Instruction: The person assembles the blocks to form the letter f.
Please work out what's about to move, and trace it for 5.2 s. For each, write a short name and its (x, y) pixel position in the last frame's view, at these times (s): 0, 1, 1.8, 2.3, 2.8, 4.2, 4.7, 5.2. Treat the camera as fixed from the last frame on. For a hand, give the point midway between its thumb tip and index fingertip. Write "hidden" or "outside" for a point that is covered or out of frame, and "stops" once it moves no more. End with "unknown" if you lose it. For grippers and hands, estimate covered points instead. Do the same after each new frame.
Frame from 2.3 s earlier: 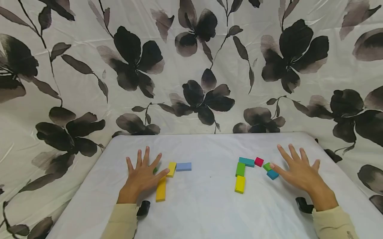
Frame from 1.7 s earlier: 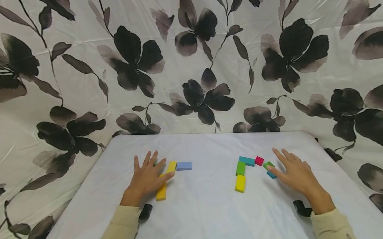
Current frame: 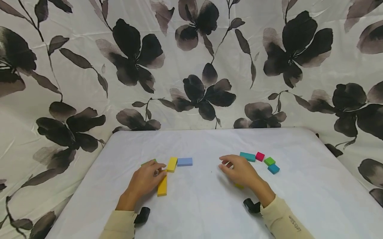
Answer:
long orange-yellow block: (163, 184) (163, 184) (163, 184) (162, 184) (163, 184) (169, 183) (175, 180) (186, 177)
left hand: (161, 170) (158, 173) (158, 173) (158, 173) (159, 173) (162, 170) (167, 169) (178, 166)
right hand: (213, 162) (179, 180) (163, 186) (162, 189) (161, 190) (167, 184) (174, 183) (184, 181)

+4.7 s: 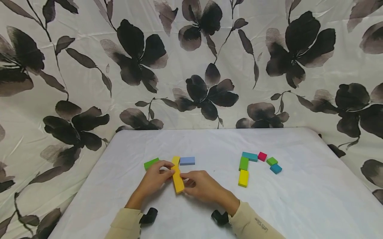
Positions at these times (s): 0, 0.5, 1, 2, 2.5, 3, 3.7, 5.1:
long orange-yellow block: (178, 179) (189, 176) (200, 173) (211, 179) (213, 180) (215, 183) (216, 187) (217, 191)
left hand: (170, 168) (181, 165) (193, 162) (202, 169) (204, 170) (207, 174) (208, 178) (210, 188)
right hand: (176, 181) (186, 179) (197, 177) (207, 181) (208, 182) (211, 185) (213, 188) (217, 183)

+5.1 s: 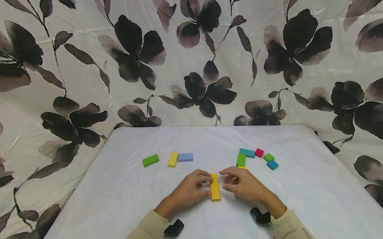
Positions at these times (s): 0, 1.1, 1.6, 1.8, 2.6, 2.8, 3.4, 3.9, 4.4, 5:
short bright yellow block: (241, 167) (241, 167) (241, 167) (241, 167) (239, 175) (238, 175) (239, 174) (238, 174) (237, 173) (234, 171)
left hand: (208, 184) (207, 193) (208, 193) stops
right hand: (214, 179) (238, 164) (236, 169) (236, 170) (236, 172) (236, 172) (236, 171) (235, 170) (234, 167) (231, 165)

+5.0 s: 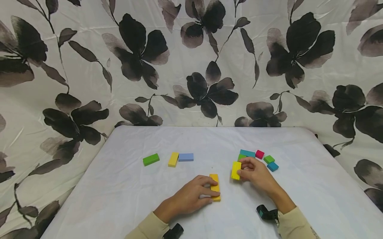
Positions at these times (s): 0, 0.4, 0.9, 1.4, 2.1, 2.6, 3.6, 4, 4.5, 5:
short bright yellow block: (236, 171) (234, 165) (226, 163) (221, 159) (216, 164) (217, 162) (213, 165) stops
right hand: (232, 165) (229, 161) (222, 157) (217, 154) (212, 158) (212, 156) (209, 160) stops

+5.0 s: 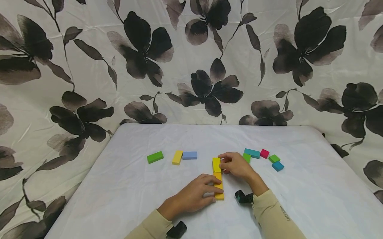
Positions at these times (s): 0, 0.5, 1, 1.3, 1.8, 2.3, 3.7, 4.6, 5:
right hand: (212, 160) (212, 161) (213, 162) (213, 161) (221, 154) (234, 148) (239, 157) stops

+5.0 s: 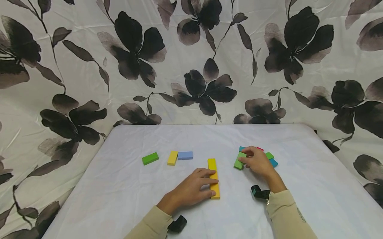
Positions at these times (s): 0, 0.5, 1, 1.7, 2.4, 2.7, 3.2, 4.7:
green rectangular block: (240, 161) (239, 159) (240, 157) (237, 157) (233, 156) (229, 157) (225, 159) (223, 160)
right hand: (233, 155) (233, 151) (234, 151) (231, 151) (227, 153) (224, 154) (219, 157) (217, 158)

